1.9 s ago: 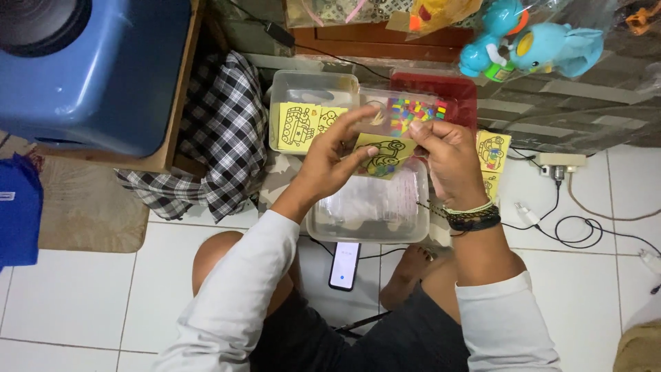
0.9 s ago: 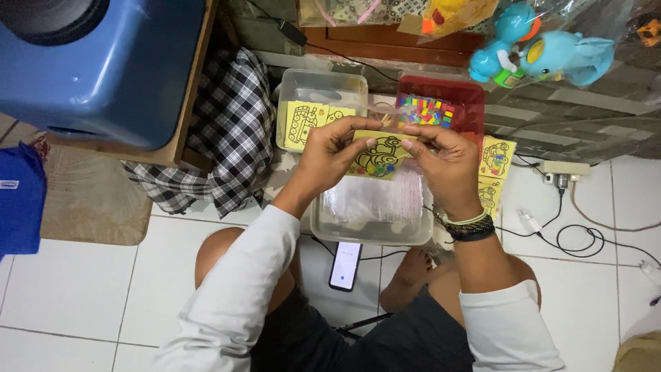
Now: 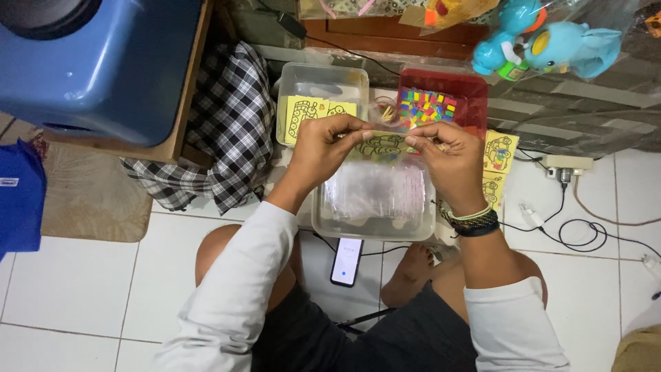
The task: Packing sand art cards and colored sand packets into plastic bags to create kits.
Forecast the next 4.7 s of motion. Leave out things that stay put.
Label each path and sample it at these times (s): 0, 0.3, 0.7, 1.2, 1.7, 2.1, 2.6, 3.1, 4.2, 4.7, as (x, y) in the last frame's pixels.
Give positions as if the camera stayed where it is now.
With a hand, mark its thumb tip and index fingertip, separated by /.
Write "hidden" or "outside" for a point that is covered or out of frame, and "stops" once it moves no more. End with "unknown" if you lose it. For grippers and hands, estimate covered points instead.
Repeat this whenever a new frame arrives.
bagged yellow car card kit: (381, 146) (380, 152) (384, 160) (388, 156) (424, 167) (495, 168) (579, 182) (475, 212) (460, 214) (460, 214)
left hand: (367, 135)/(368, 127) (371, 136)/(373, 131) (367, 143)/(369, 130) (365, 131)/(361, 126) (380, 136)/(380, 136) (425, 144)/(420, 141) (405, 124)/(396, 136) (370, 141)/(370, 136) (340, 151)/(336, 141) (356, 191)/(359, 167)
right hand: (402, 140)/(405, 136) (401, 142)/(403, 138) (411, 139)/(414, 132) (408, 144)/(416, 140) (432, 149)/(438, 149) (476, 160)/(480, 155) (580, 170)/(583, 173) (479, 222)/(480, 220) (449, 190)/(455, 184) (501, 160)/(499, 141)

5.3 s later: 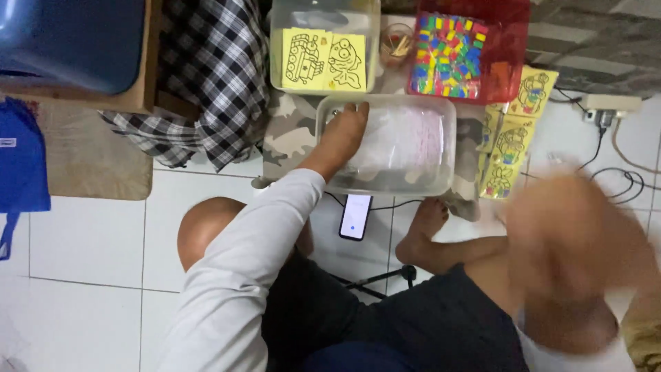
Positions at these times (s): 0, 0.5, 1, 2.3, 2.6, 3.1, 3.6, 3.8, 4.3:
clear plastic bag: (387, 136) (413, 127) (409, 125) (417, 131) (421, 103) (412, 120) (301, 26) (258, 18) (273, 11)
left hand: (354, 128)/(362, 111) (367, 139)/(385, 103) (380, 142)/(392, 108) (410, 141)/(416, 108) (400, 118)/(405, 107) (400, 131)/(404, 116) (277, 44)/(270, 28) (257, 39)/(250, 23) (267, 35)/(261, 10)
right hand: (502, 243)/(486, 233) (444, 143)/(453, 104) (423, 134)/(444, 97) (444, 118)/(437, 107) (461, 96)/(475, 59) (420, 129)/(424, 115) (350, 47)/(344, 34) (332, 62)/(339, 44) (341, 24)/(339, 24)

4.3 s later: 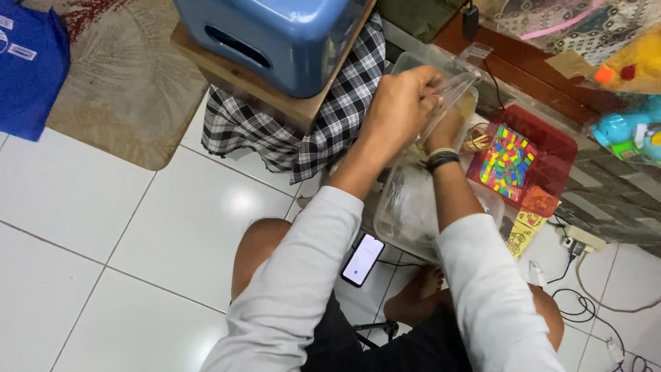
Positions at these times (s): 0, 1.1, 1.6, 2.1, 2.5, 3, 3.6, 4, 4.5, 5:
clear plastic bag: (449, 88) (551, 196) (543, 202) (562, 208) (545, 215) (514, 219) (509, 223) (518, 214) (532, 201) (507, 173)
yellow tank picture card: hidden outside outside (622, 244) (591, 249) (550, 242) (544, 249) (554, 245) (564, 231) (531, 195)
left hand: (432, 103)/(438, 82) (536, 221)/(544, 205) (526, 214)/(528, 198) (536, 215)/(533, 208) (531, 218)/(540, 207) (514, 228)/(525, 216) (520, 226)/(527, 216) (528, 215)/(537, 202) (506, 213)/(508, 200) (486, 184)/(478, 179)
right hand: (442, 100)/(438, 98) outside (636, 199)/(658, 187) (608, 211)/(611, 205) (605, 208)/(575, 211) (534, 230)/(537, 222) (532, 228)/(531, 227) (542, 230)/(540, 216) (561, 210)/(561, 207) (544, 187)/(541, 181)

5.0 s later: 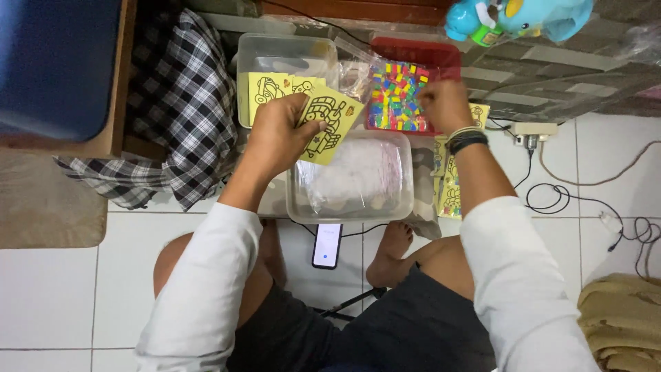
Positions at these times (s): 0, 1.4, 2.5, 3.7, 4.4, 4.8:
clear plastic bag: (336, 109) (362, 106) (363, 112) (317, 61) (311, 58) (331, 70)
yellow tank picture card: (327, 124) (351, 120) (357, 127) (303, 79) (301, 81) (323, 90)
strip of colored sand packets: hidden (428, 70) (384, 118) (318, 76) (313, 74) (337, 85)
left hand: (325, 128)/(313, 126) (340, 125)/(340, 116) (351, 133)/(352, 126) (295, 98)/(289, 78) (292, 94)/(284, 74) (318, 98)/(308, 92)
right hand: (423, 100)/(418, 96) (455, 72)/(457, 54) (401, 97)/(396, 79) (357, 78)/(357, 70) (380, 72)/(383, 71) (431, 83)/(443, 82)

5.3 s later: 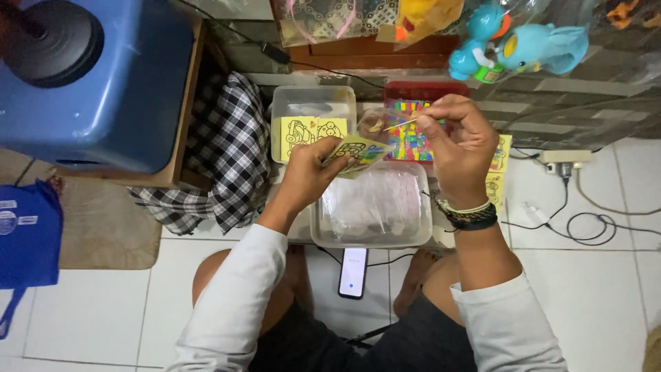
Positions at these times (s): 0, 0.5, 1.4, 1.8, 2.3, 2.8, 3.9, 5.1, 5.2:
clear plastic bag: (364, 143) (370, 153) (365, 155) (364, 158) (361, 158) (357, 145) (352, 149) (349, 141) (350, 142)
yellow tank picture card: (356, 154) (365, 165) (362, 166) (360, 170) (358, 168) (355, 160) (350, 163) stops
strip of colored sand packets: (368, 156) (381, 163) (375, 166) (352, 187) (348, 185) (349, 179) stops
left hand: (351, 161)/(348, 152) (359, 170)/(359, 158) (361, 174)/(361, 155) (357, 164)/(358, 153) (351, 158)/(355, 153) (344, 149)/(346, 148) (338, 143)/(342, 128) (329, 138)/(298, 87) (330, 138)/(300, 88)
right hand: (417, 117)/(428, 117) (382, 136)/(389, 128) (377, 139)/(373, 136) (373, 145)/(372, 143) (375, 143)/(379, 140) (391, 139)/(399, 112) (376, 138)/(375, 128) (375, 148)/(373, 124) (373, 148)/(368, 133)

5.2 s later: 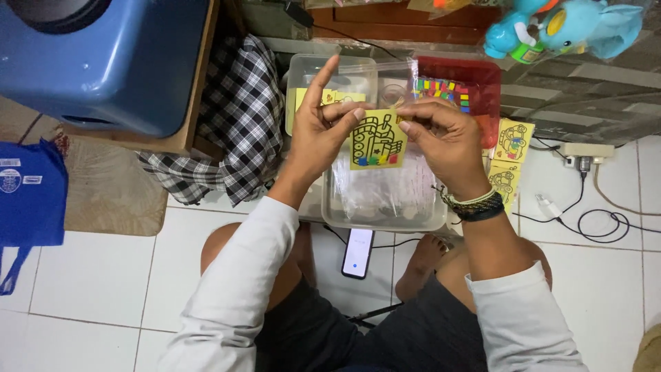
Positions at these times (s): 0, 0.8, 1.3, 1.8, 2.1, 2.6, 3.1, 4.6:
clear plastic bag: (380, 121) (384, 127) (379, 132) (377, 139) (381, 143) (388, 141) (419, 135) (482, 228)
yellow tank picture card: (378, 138) (382, 140) (377, 140) (377, 140) (381, 143) (388, 141) (419, 135) (482, 228)
strip of colored sand packets: (377, 160) (378, 161) (373, 157) (372, 153) (379, 159) (386, 164) (421, 162) (483, 239)
left hand: (360, 115)/(333, 58) (373, 134)/(374, 99) (372, 130)/(377, 114) (368, 128)/(368, 119) (366, 131)/(367, 123) (365, 128)/(366, 122) (388, 119)/(389, 124) (322, 155)/(320, 143)
right hand: (404, 128)/(400, 112) (409, 119)/(415, 105) (404, 123)/(408, 110) (401, 125)/(405, 122) (405, 124)/(408, 123) (408, 131)/(416, 121) (450, 130)/(454, 124) (496, 229)/(496, 227)

